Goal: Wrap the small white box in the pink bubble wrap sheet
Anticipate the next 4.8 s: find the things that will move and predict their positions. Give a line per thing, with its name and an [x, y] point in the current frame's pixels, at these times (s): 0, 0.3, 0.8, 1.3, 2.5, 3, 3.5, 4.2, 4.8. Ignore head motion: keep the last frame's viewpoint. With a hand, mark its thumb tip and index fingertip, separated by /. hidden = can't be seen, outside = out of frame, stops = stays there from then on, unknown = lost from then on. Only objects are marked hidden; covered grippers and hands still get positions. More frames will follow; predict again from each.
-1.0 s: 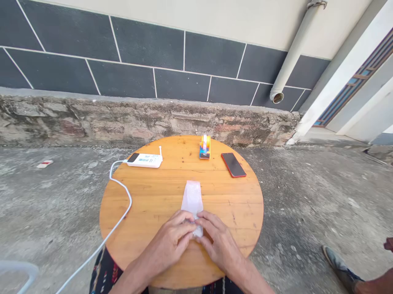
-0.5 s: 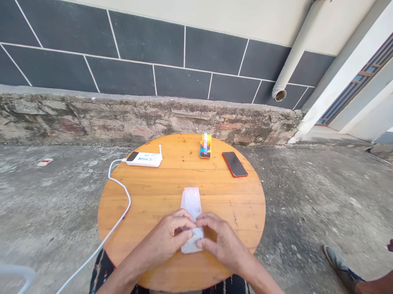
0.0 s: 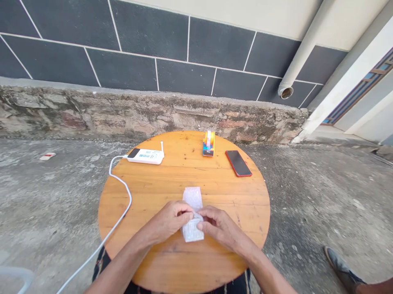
small white box with red logo: [193, 229] [193, 226] [193, 222] [192, 217] [191, 228] stops
pink bubble wrap sheet: [193, 213] [193, 211] [193, 210] [192, 209] [191, 222] [190, 223] [188, 223] [190, 227] [190, 222]
left hand: [192, 214]/[195, 224] [194, 217]/[201, 212] [192, 232]/[204, 211] [193, 211]/[200, 210] [186, 235]/[190, 221] stops
right hand: [198, 224]/[194, 223] [197, 221]/[195, 227] [199, 223]/[194, 210] [196, 217]/[192, 206] [196, 229]/[195, 219] [196, 207]/[193, 218] [192, 207]/[195, 227] [188, 211]/[184, 217] [203, 192]/[199, 195]

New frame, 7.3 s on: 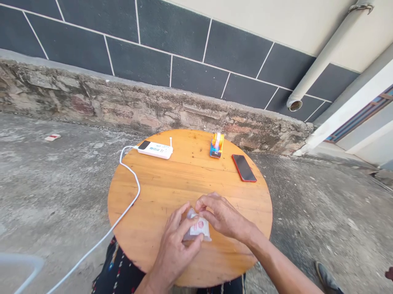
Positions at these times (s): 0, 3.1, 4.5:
small white box with red logo: [198, 227] [203, 214] [203, 214]
pink bubble wrap sheet: [198, 226] [201, 214] [201, 214]
left hand: [194, 232]/[199, 220] [186, 262]/[192, 223] [188, 230]/[189, 199]
right hand: [203, 211]/[200, 215] [221, 238]/[216, 233] [224, 234]/[223, 221]

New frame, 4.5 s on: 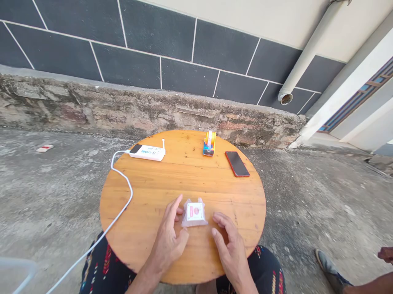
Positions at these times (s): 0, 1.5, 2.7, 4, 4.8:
pink bubble wrap sheet: [195, 213] [195, 213] [194, 214] [196, 213] [194, 205]
left hand: [181, 228]/[181, 198] [175, 208]/[176, 206] [190, 224]/[187, 196] [184, 225]/[193, 205] [187, 229]/[189, 213]
right hand: [217, 229]/[216, 217] [217, 230]/[214, 241] [218, 227]/[216, 228] [202, 185]/[203, 191] [200, 172]/[202, 177]

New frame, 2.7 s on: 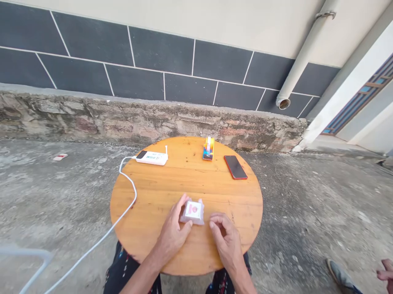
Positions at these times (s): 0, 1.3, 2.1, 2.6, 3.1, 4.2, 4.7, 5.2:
small white box with red logo: [193, 211] [192, 212] [187, 206] [186, 205] [186, 211] [188, 205] stops
pink bubble wrap sheet: [193, 212] [194, 210] [191, 202] [194, 199] [192, 202] [190, 204] [190, 203] [192, 198]
left hand: [189, 220]/[186, 195] [183, 222]/[191, 203] [185, 224]/[187, 209] [184, 221]/[187, 200] [187, 226]/[192, 218] [167, 209]/[169, 208] [173, 199]/[173, 203] [170, 194]/[170, 190]
right hand: [213, 221]/[211, 223] [200, 185]/[200, 190] [198, 173]/[199, 178] [199, 168]/[200, 169] [203, 163]/[202, 165] [209, 211]/[203, 202] [208, 223]/[203, 220] [217, 222]/[206, 219]

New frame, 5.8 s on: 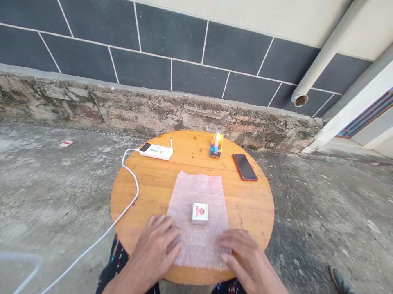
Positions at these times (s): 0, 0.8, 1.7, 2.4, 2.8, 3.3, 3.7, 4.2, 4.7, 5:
small white box with red logo: [200, 213] [240, 204] [246, 207] stops
pink bubble wrap sheet: [199, 220] [199, 210] stops
left hand: [179, 239]/[181, 242] [180, 251]/[187, 238] [187, 226]/[193, 206] [185, 229]/[191, 208] [185, 229]/[191, 208] [184, 230]/[191, 208] [185, 229]/[190, 208] [189, 215]/[198, 199] [191, 215]/[196, 197] [190, 217]/[195, 196]
right hand: [226, 256]/[219, 247] [241, 209]/[245, 194] [199, 207]/[192, 197] [218, 219]/[215, 206] [218, 228]/[215, 213] [208, 181]/[207, 177] [216, 197]/[215, 191] [205, 187]/[203, 182] [198, 220]/[192, 202] [233, 249]/[222, 235]

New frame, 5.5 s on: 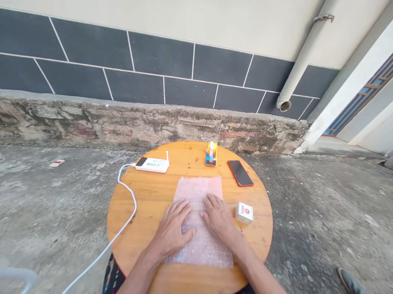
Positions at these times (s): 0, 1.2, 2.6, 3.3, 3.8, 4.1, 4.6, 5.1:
small white box with red logo: [244, 213] [199, 211] [198, 214] [198, 214] [198, 214] [198, 214] [198, 214] [199, 223]
pink bubble wrap sheet: [198, 220] [198, 220] [198, 220] [197, 218] [198, 215] [198, 211] [197, 211] [200, 212]
left hand: [189, 229]/[194, 208] [181, 223]/[191, 215] [181, 223]/[191, 213] [174, 216]/[184, 209] [185, 234]/[191, 217] [184, 241]/[194, 242] [184, 239]/[192, 242] [191, 228]/[196, 230]
right hand: [203, 213]/[201, 201] [202, 217]/[196, 202] [209, 216]/[218, 184] [212, 272]/[205, 260] [213, 252]/[206, 256] [214, 239]/[211, 241] [204, 222]/[201, 204] [214, 220]/[205, 212]

